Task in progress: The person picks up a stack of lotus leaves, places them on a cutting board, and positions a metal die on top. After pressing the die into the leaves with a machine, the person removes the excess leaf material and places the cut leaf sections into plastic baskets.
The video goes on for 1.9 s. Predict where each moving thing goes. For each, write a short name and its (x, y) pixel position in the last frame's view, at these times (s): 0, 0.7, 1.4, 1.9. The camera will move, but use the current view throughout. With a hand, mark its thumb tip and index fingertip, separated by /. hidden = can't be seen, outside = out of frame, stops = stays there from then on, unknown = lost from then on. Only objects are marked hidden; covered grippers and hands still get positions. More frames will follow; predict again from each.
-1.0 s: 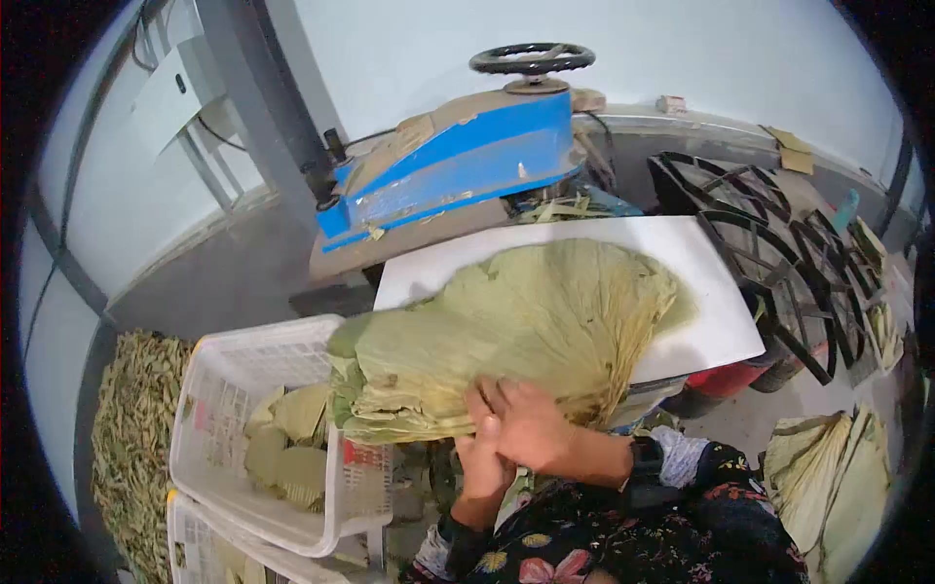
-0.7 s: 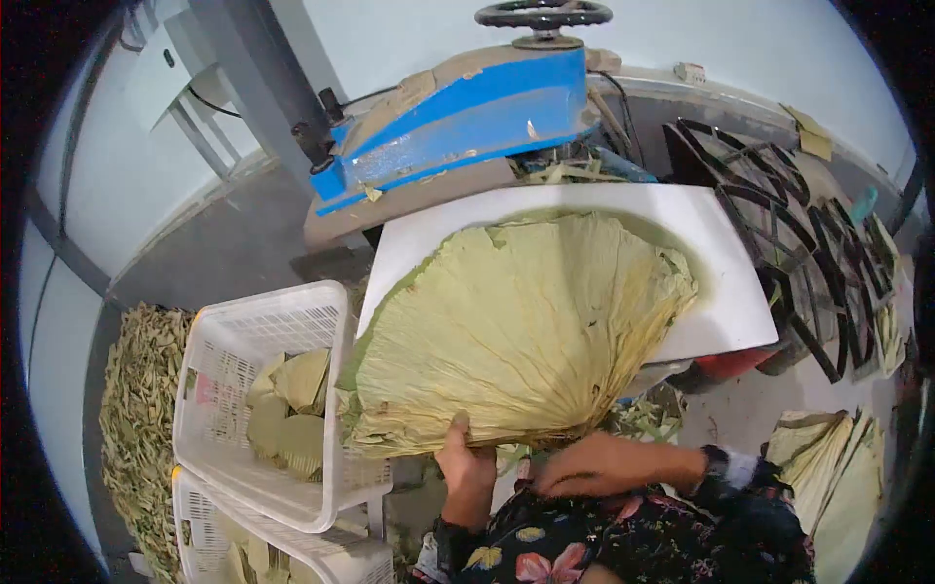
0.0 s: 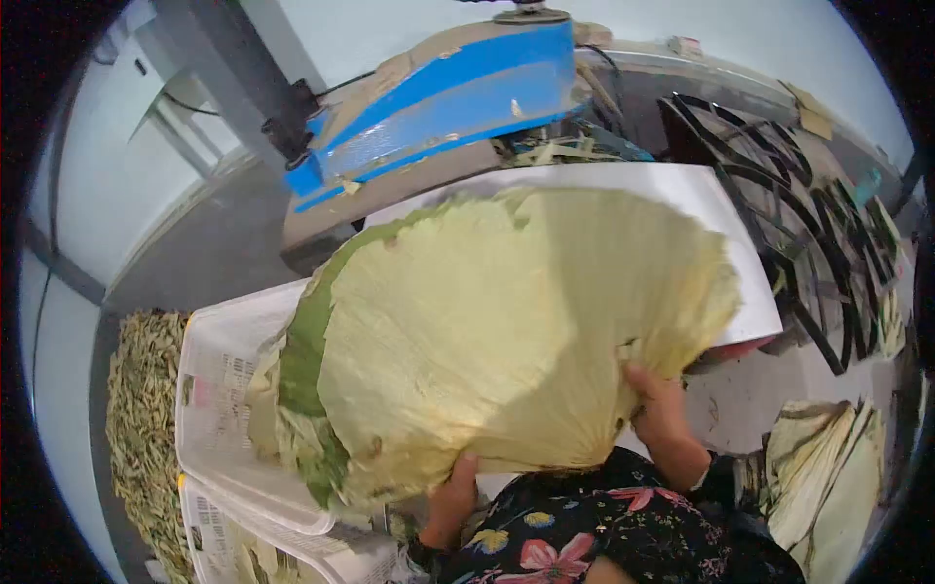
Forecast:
stack of dried lotus leaves: (500, 333) (613, 150) (626, 152) (620, 175)
left hand: (467, 460)/(453, 442) (412, 334)/(394, 288) (448, 303)/(424, 279) (456, 306)/(434, 283)
right hand: (629, 367)/(632, 340) (763, 260)/(756, 228) (751, 250)/(741, 221) (743, 266)/(728, 230)

